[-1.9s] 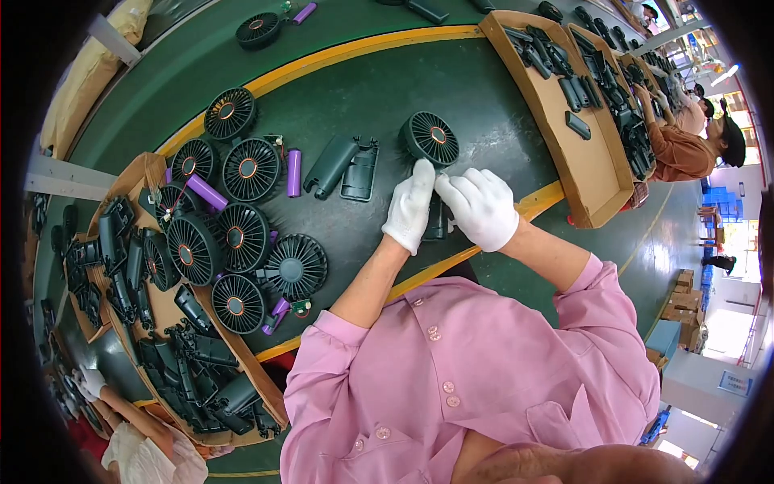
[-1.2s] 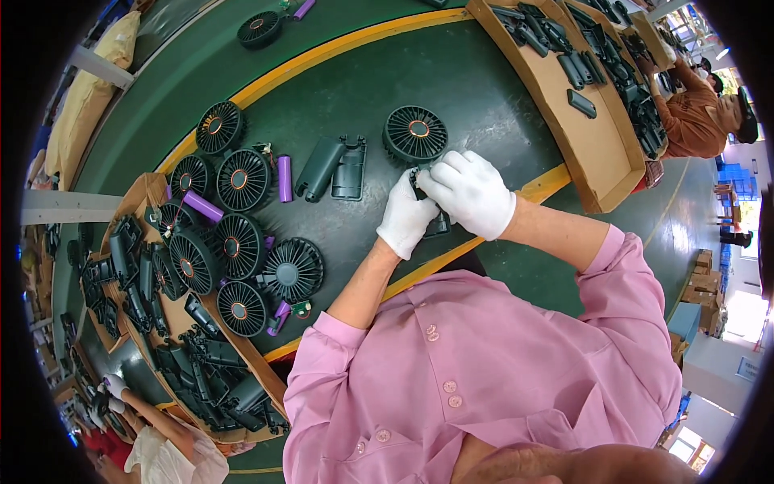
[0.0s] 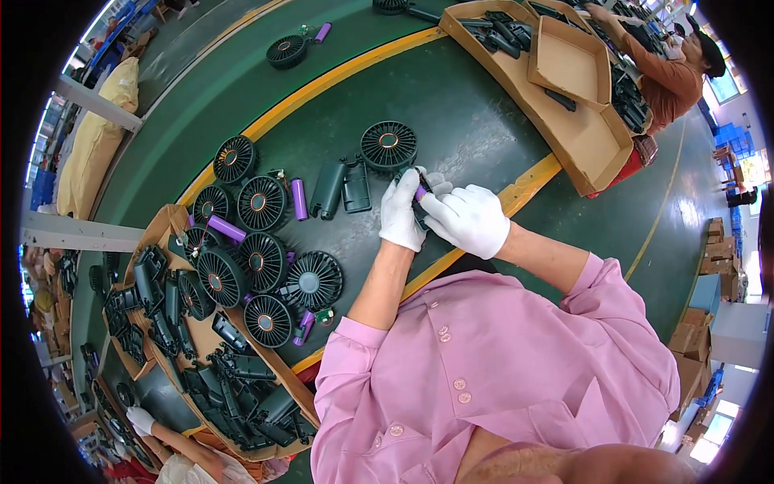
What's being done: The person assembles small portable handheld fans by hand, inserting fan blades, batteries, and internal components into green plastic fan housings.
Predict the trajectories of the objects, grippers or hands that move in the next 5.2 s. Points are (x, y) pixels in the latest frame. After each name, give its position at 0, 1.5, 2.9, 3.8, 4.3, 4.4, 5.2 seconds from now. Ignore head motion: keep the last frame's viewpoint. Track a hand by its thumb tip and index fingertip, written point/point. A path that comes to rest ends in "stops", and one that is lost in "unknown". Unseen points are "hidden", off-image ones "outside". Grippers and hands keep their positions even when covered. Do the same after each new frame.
green handheld fan with purple battery: (397, 165) (387, 164) (415, 144) (408, 133) (389, 152) (390, 157) (405, 158)
small empty cardboard tray: (570, 62) (566, 54) (79, 209) stops
green handle cover: hidden hidden hidden (513, 26) (422, 177) (416, 182) (425, 182)
left hand: (412, 172)/(421, 173) (426, 168)/(436, 172) (415, 176)/(424, 176) (396, 162)/(426, 165) (384, 162)/(431, 149) (388, 163)/(439, 153) (449, 177)/(439, 160)
right hand: (432, 217)/(425, 197) (572, 101)/(573, 87) (507, 50)/(508, 45) (497, 43)/(508, 26) (445, 199)/(440, 154) (441, 203)/(435, 157) (458, 209)/(446, 155)

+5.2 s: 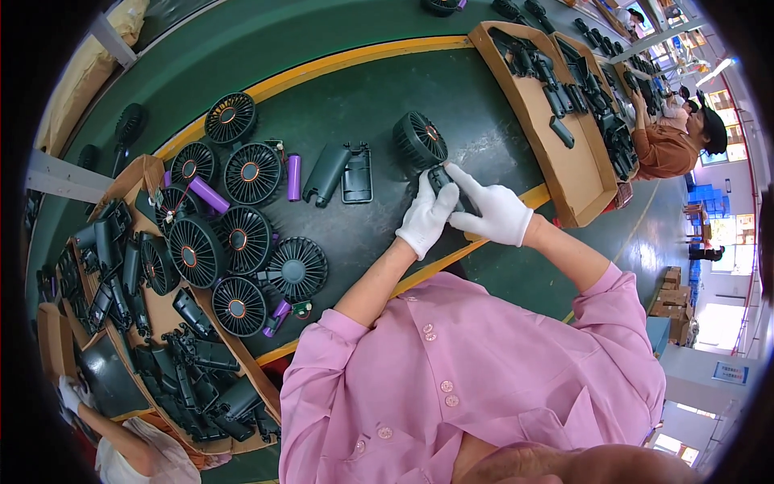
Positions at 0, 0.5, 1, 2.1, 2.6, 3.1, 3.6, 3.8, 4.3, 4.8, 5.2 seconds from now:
green handheld fan with purple battery: (431, 161) (430, 168) (439, 161) (462, 145) (407, 62) outside stops
green handle cover: (445, 190) (444, 198) (469, 199) (481, 181) (444, 83) (370, 3) stops
green fan head with wired battery: (230, 117) (230, 117) (230, 117) (230, 117) (230, 117) (230, 117) (230, 117) (230, 117) (280, 118) (450, 20) (516, 92)
round green fan head: (253, 173) (253, 173) (253, 173) (253, 173) (253, 173) (253, 173) (251, 178) (265, 183) (286, 188) stops
green handle housing: (357, 175) (357, 175) (357, 175) (357, 175) (375, 178) (390, 180) (412, 208) (412, 208) (412, 208) (412, 208) (409, 193)
green handle housing: (325, 174) (325, 174) (325, 174) (325, 174) (325, 174) hidden hidden hidden hidden (427, 173) (305, 132)
left hand: (453, 187)/(441, 167) (467, 210)/(437, 177) (412, 180)/(413, 164) (422, 183)/(417, 163) (375, 166)/(361, 139) (375, 172)/(374, 162) (376, 170)/(370, 170) (369, 170)/(362, 162) (393, 163)/(374, 148) (420, 179)/(408, 153) (410, 189)/(394, 162)
right hand: (455, 220)/(453, 164) (447, 240)/(453, 176) (429, 221)/(438, 164) (418, 208)/(418, 213) (425, 109)/(427, 86) (318, 81)/(318, 62) (260, 197)/(248, 145) (265, 188)/(257, 140) (280, 140)/(279, 98) (446, 23)/(443, 8) (525, 95)/(514, 75)

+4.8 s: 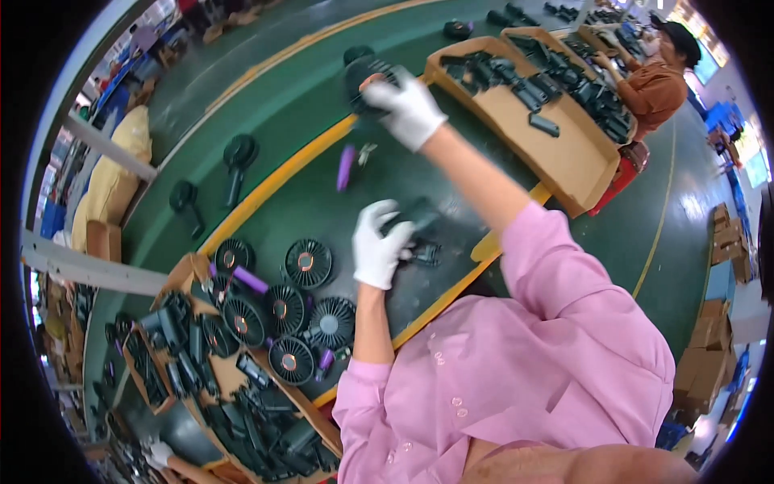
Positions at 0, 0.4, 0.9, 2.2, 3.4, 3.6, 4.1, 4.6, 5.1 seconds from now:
green fan head with wired battery: (373, 86) (456, 118) (409, 191) (369, 188) (390, 191) (387, 200) (392, 201) (392, 201) (398, 199)
green handle housing: (422, 252) (413, 239) (395, 236) (393, 254) (411, 255) (408, 260) (419, 255) stops
green handle housing: (417, 218) (309, 216) stops
left hand: (409, 226)/(394, 207) (409, 236)/(390, 217) (380, 218)/(380, 209) (380, 217)/(394, 217) (395, 216)/(412, 222) (395, 219)/(411, 226) (401, 216)/(424, 227) (394, 215)/(424, 230) (436, 248)/(433, 232)
right hand: (370, 91)/(366, 77) (467, 116)/(453, 101) (411, 190)/(406, 166) (409, 240)/(414, 237) (435, 244)/(422, 237) (431, 245)/(414, 245) (423, 225)/(417, 218) (430, 233)/(417, 222) (434, 236)/(415, 227)

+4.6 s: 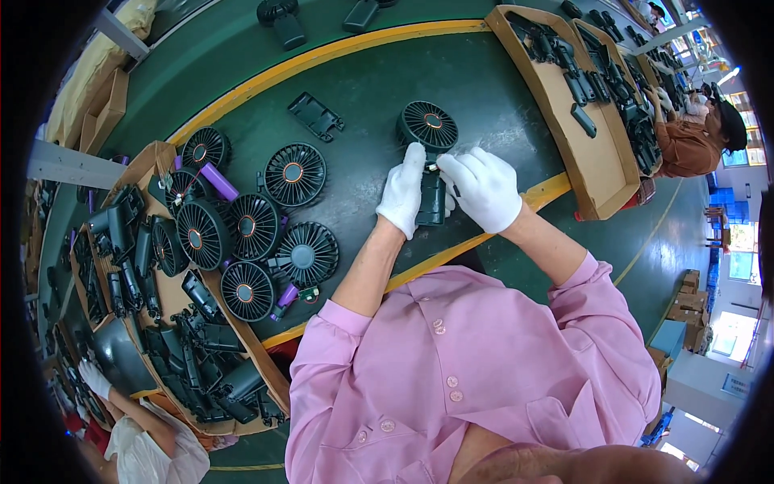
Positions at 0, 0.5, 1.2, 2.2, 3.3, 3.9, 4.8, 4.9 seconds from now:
green fan head with wired battery: (428, 128) (431, 129) (420, 126) (398, 125) (402, 126) (401, 127) (396, 121) (393, 123)
green handle cover: (583, 120) (583, 120) (583, 120) (583, 120) (583, 120) (583, 120) (586, 145) (578, 120)
left hand: (418, 145)/(443, 174) (452, 198)/(454, 179) (434, 189)/(435, 169) (410, 152)/(422, 154) (423, 155)/(428, 157) (419, 157)/(422, 157) (414, 147)/(428, 151) (403, 145)/(424, 152)
right hand: (452, 179)/(445, 163) (455, 184)/(439, 167) (444, 188)/(428, 169) (446, 208)/(443, 183) (435, 217)/(441, 190) (440, 228)/(442, 216) (576, 122)/(585, 115) (572, 97)/(580, 83)

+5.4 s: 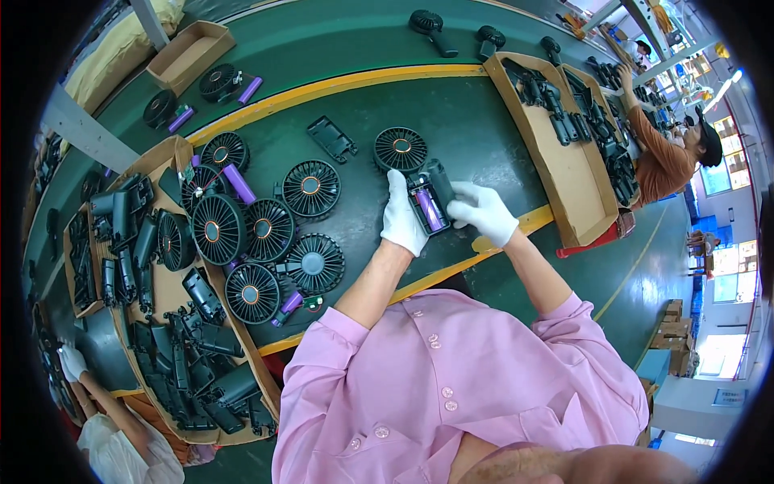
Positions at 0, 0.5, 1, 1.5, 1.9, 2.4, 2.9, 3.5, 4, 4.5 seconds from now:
green fan head with wired battery: (399, 151) (405, 149) (416, 154) (419, 149) (426, 150) (425, 149) (353, 164) (342, 157) (355, 142) (354, 143)
green handle housing: (428, 206) (427, 204) (431, 205) (439, 205) (448, 202) (438, 200) (424, 203) (410, 200) (413, 186) (419, 175)
green handle cover: (441, 188) (439, 193) (434, 201) (441, 202) (450, 199) (438, 196) (434, 198) (421, 196) (422, 184) (426, 173)
left hand: (383, 170)/(428, 169) (384, 167)/(431, 163) (392, 170)/(437, 176) (451, 192)/(439, 180) (467, 205)/(438, 179) (459, 204)/(433, 176) (414, 186)/(413, 165) (401, 180)/(398, 168) (413, 177)/(407, 160) (423, 177)/(417, 162)
right hand: (450, 207)/(445, 186) (438, 211)/(450, 158) (436, 235)/(435, 174) (442, 236)/(446, 175) (464, 224)/(454, 172) (442, 245)/(446, 186) (427, 226)/(427, 191) (401, 215)/(413, 197) (411, 205)/(415, 205) (424, 193)/(415, 184)

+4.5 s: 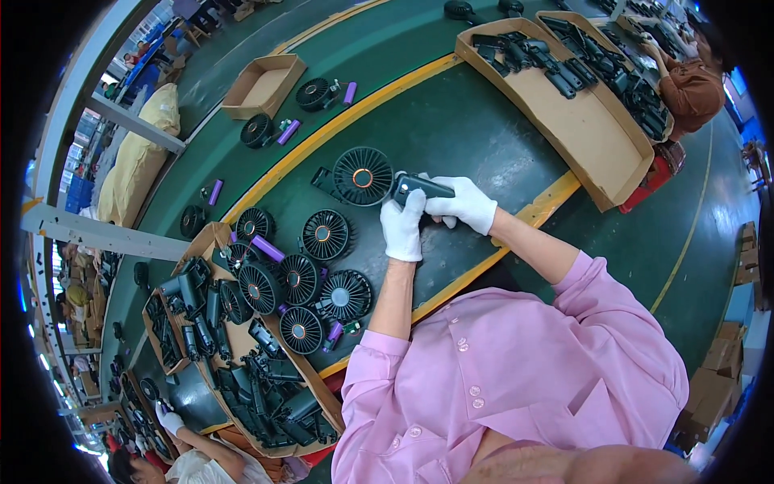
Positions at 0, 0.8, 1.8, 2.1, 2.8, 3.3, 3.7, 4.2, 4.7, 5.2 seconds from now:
small empty cardboard tray: (264, 86) (264, 86) (297, 64) (294, 50) (204, 89) stops
green fan head with wired battery: (363, 177) (399, 48) (445, 28) stops
green handle housing: (422, 190) hidden (442, 50) (442, 50) (442, 50) (442, 50) (442, 50) (442, 50) (442, 50) hidden
green handle housing: (324, 180) (394, 183) hidden hidden hidden hidden hidden (420, 210) (440, 231) (439, 241)
green handle cover: (423, 188) hidden (442, 50) (442, 50) (442, 50) (442, 50) (442, 50) (442, 50) (442, 50) hidden
green fan head with wired battery: (258, 131) (258, 131) (258, 131) (258, 131) (283, 95) (302, 89) (433, 64) (475, 155) (437, 161) (428, 175)
left hand: (421, 193)/(415, 179) (438, 199)/(435, 190) (439, 190)/(426, 199) (441, 191)/(430, 205) (445, 190)/(431, 201) (448, 191)/(430, 204) (441, 193)/(421, 192) (417, 218)/(411, 205) (445, 210)/(448, 200) (444, 206)/(452, 216)
right hand: (426, 207)/(420, 199) (372, 73)/(374, 51) (300, 81)/(311, 78) (292, 71)/(299, 66) (297, 95)/(298, 74) (324, 98)/(338, 53) (444, 72)/(448, 40) (481, 161)/(480, 117) (440, 159)/(442, 135) (432, 173)/(434, 155)

